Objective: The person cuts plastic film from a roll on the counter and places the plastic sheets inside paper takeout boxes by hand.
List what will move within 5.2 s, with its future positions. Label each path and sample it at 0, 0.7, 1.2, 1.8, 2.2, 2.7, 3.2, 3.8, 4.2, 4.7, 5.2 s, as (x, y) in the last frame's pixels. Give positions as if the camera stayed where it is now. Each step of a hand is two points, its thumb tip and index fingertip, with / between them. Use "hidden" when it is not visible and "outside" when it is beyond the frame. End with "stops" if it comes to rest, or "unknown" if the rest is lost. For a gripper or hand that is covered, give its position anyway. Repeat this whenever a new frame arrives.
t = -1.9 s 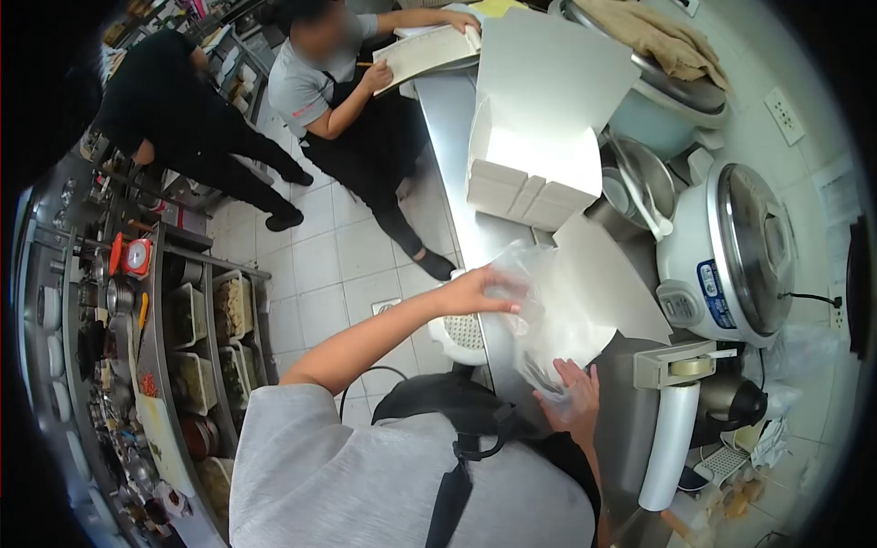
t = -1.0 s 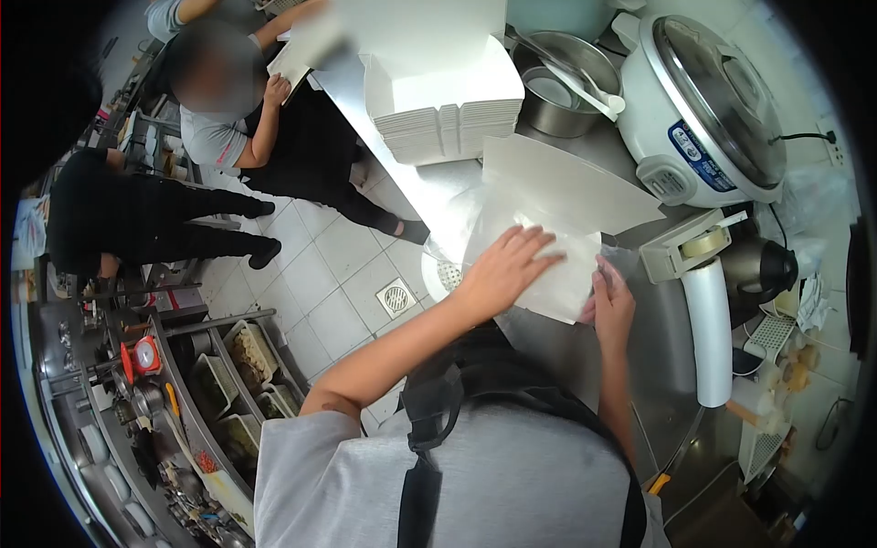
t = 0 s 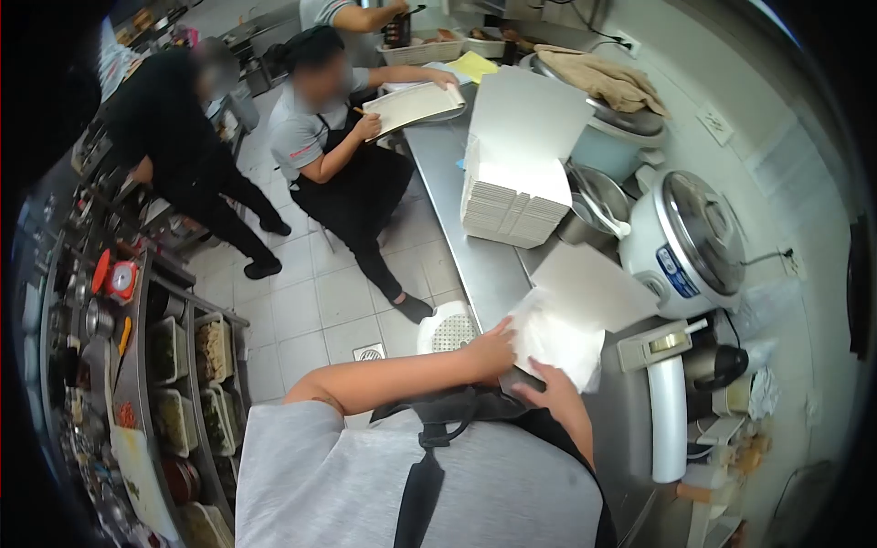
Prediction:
white paper takeout box: (573, 315) outside outside outside stops
clear plastic sheet: (555, 342) outside outside hidden hidden hidden hidden hidden hidden hidden hidden
white paper takeout box: (523, 148) (523, 148) (523, 148) (523, 148) (523, 148) (535, 143) (536, 140) (611, 271) (593, 277) (606, 279) (615, 272)
left hand: (500, 365)/(510, 352) outside outside outside (573, 273)/(586, 254) (531, 194)/(509, 193) (521, 193)/(528, 193) (583, 331)/(589, 324) (550, 330)/(560, 332) (562, 336)/(580, 325) (565, 344)/(586, 328)
right hand: (525, 389)/(535, 355) outside outside outside (531, 482)/(525, 462) (614, 383)/(624, 369) (636, 362)/(648, 362) (638, 370)/(648, 364) (642, 367)/(651, 363) (663, 352)/(661, 351) (668, 349)/(660, 354)

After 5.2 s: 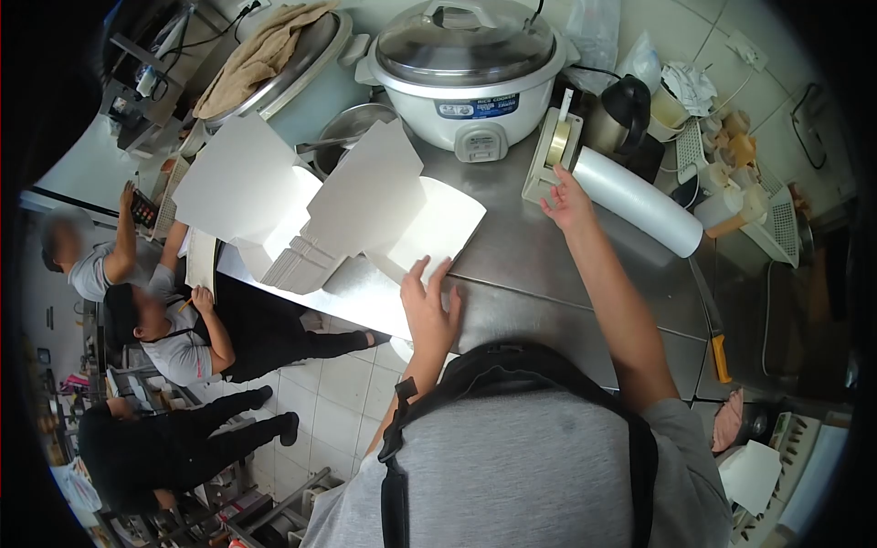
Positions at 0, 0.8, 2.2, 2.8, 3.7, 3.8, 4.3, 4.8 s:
white paper takeout box: (401, 208) (401, 206) (386, 222) (386, 222) (375, 213) (377, 208) (397, 214) (400, 206)
small piece of clear tape: hidden (551, 192) (465, 282) (469, 277) (443, 244) (436, 228) hidden hidden
left hand: (453, 291)/(449, 264) (419, 288)/(420, 277) (455, 281)/(457, 276) (451, 301)/(458, 282) (433, 281)/(413, 256) (425, 284)/(412, 261) (409, 296)/(414, 281) (444, 442)/(457, 420)
right hand: (555, 164)/(555, 172) (551, 187)/(546, 192) (481, 282)/(470, 272) (482, 282)/(478, 278) (444, 241)/(448, 237) (437, 226)/(441, 224) (419, 229)/(411, 215) (655, 534)/(628, 490)

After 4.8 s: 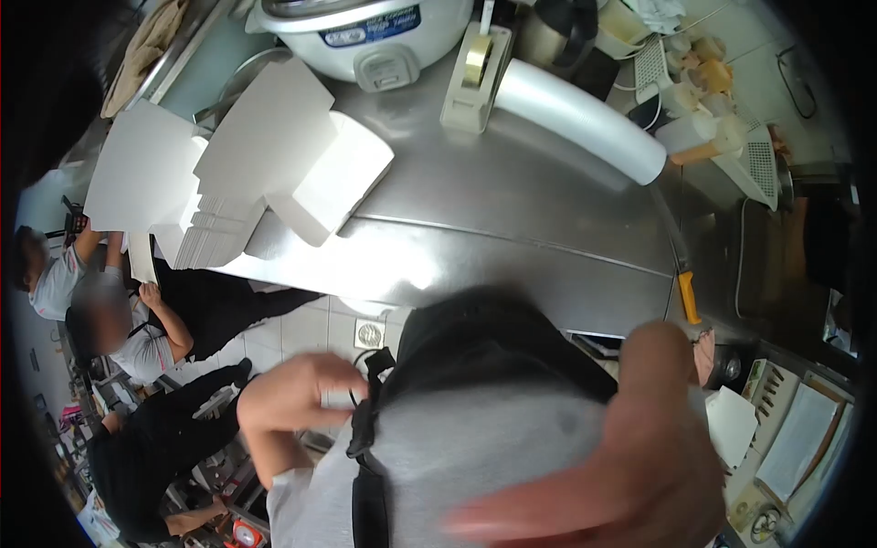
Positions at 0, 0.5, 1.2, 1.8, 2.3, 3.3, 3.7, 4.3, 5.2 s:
clear plastic sheet: hidden hidden hidden hidden (599, 158) (570, 270) (591, 293) (594, 259) (594, 271)
left hand: (351, 421)/(363, 395) (446, 397)/(452, 389) (515, 95)/(515, 85) (518, 105)/(518, 96) (511, 153)/(511, 140) (475, 347)/(472, 344) (494, 338)/(491, 333) (571, 369)/(574, 356) (536, 300)/(511, 283)
right hand: outside (635, 187)/(638, 153) (637, 144)/(643, 115) (610, 150)/(614, 137) (677, 203)/(683, 200) (616, 356)/(618, 353) (646, 364)/(647, 358) (691, 343)/(700, 334) (647, 369)/(651, 364)

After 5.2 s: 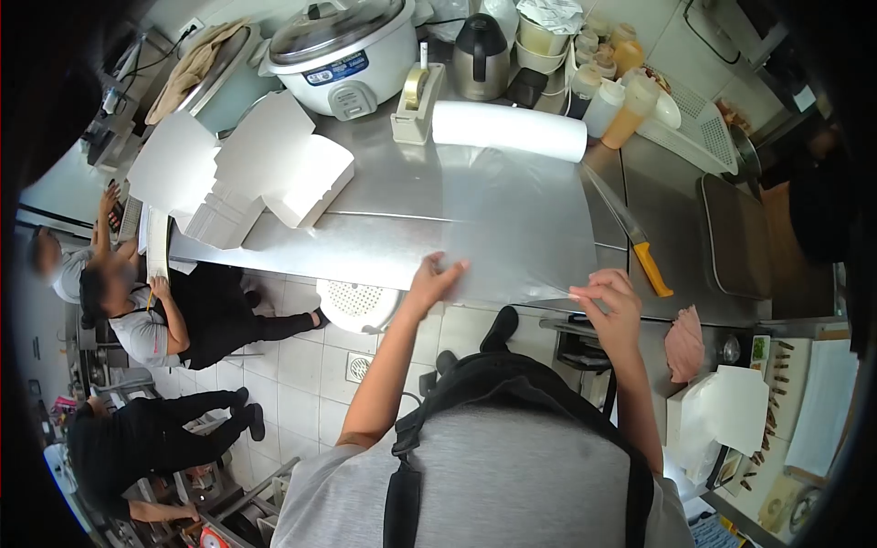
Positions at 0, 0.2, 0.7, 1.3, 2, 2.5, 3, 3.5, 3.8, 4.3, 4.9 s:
clear plastic sheet: (518, 230) (518, 234) (490, 257) (494, 233) (492, 214) (498, 199) (496, 216) stops
knife with yellow handle: (632, 234) (632, 234) (632, 234) (632, 234) (623, 218) (636, 232) (555, 165) (516, 136) (514, 134) (521, 135) (541, 138)
left hand: (463, 259)/(448, 256) (473, 281)/(474, 287) (414, 316)/(413, 326) (419, 306)/(420, 308) (402, 197)/(397, 205) (437, 172)/(426, 182) (441, 181)/(438, 155) (437, 186)/(437, 155) (434, 188)/(441, 152) stops
right hand: (577, 299)/(577, 289) (583, 307)/(583, 297) (540, 349)/(545, 345) (537, 325)/(541, 322) (631, 246)/(633, 216) (646, 268)/(649, 252) (578, 173)/(572, 169) (545, 140)/(510, 133) (539, 136)/(505, 133) (542, 140)/(510, 134) (563, 141)/(524, 136)

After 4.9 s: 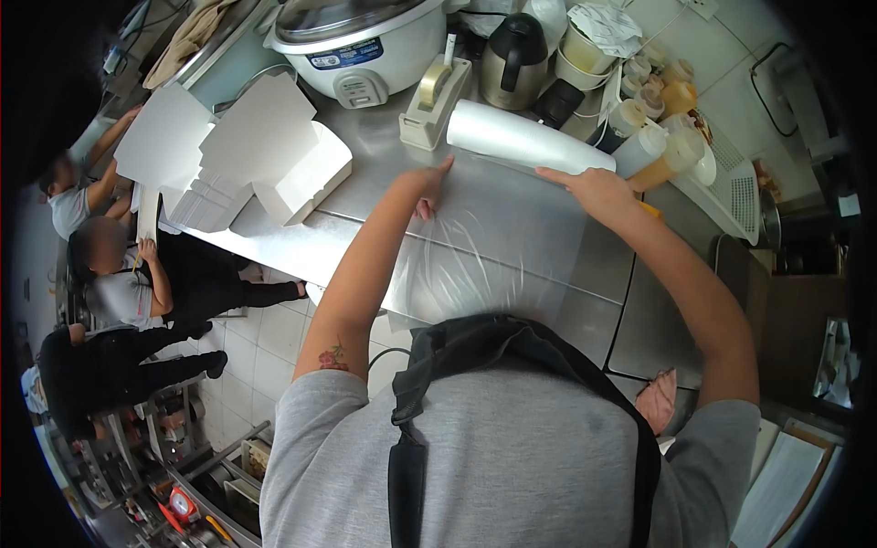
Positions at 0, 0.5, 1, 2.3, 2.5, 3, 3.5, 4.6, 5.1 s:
clear plastic sheet: (493, 241) (493, 244) (493, 247) (502, 247) (505, 245) (514, 247) (516, 260) (510, 268) (502, 263)
knife with yellow handle: (562, 178) (603, 202) (640, 239) hidden hidden hidden hidden hidden hidden
left hand: (431, 207)/(450, 159) (434, 207)/(450, 158) (433, 207)/(450, 160) (463, 183)/(450, 187) (473, 204)/(465, 214) (486, 216)/(488, 224) (471, 239)/(472, 239) (539, 222)/(522, 193) (564, 199)/(557, 208)
right hand: (586, 187)/(543, 172) (627, 212)/(588, 190) (664, 255)/(635, 224) (576, 193)/(574, 151) (554, 173)/(540, 127) (548, 167)/(539, 120) (541, 158)/(539, 113) (544, 172)/(538, 117) (552, 171)/(542, 116)

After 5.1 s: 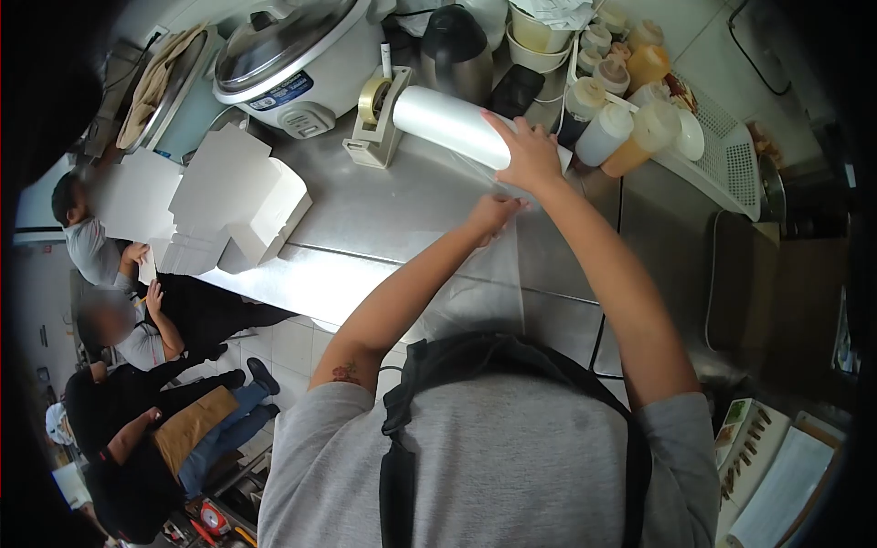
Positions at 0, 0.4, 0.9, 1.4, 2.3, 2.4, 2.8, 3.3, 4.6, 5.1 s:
clear plastic sheet: (473, 271) (486, 293) (406, 314) (374, 277) (263, 231) (266, 232) (272, 235) (256, 242) (265, 240) (258, 243)
left hand: (526, 200)/(522, 209) (537, 265)/(542, 271) (411, 238)/(411, 230) (318, 280)/(341, 256) (220, 239)/(226, 242) (222, 240)/(229, 242) (223, 248)/(231, 251) (245, 240)/(236, 215) (248, 245)/(247, 224) (240, 245)/(248, 230)
right hand: (507, 172)/(485, 115) (513, 169)/(484, 114) (451, 299)/(441, 282) (423, 234)/(415, 233) (269, 143)/(275, 142) (275, 145)/(281, 143) (278, 149)/(283, 145) (263, 195)/(253, 191) (273, 197)/(257, 179) (269, 219)/(268, 218)

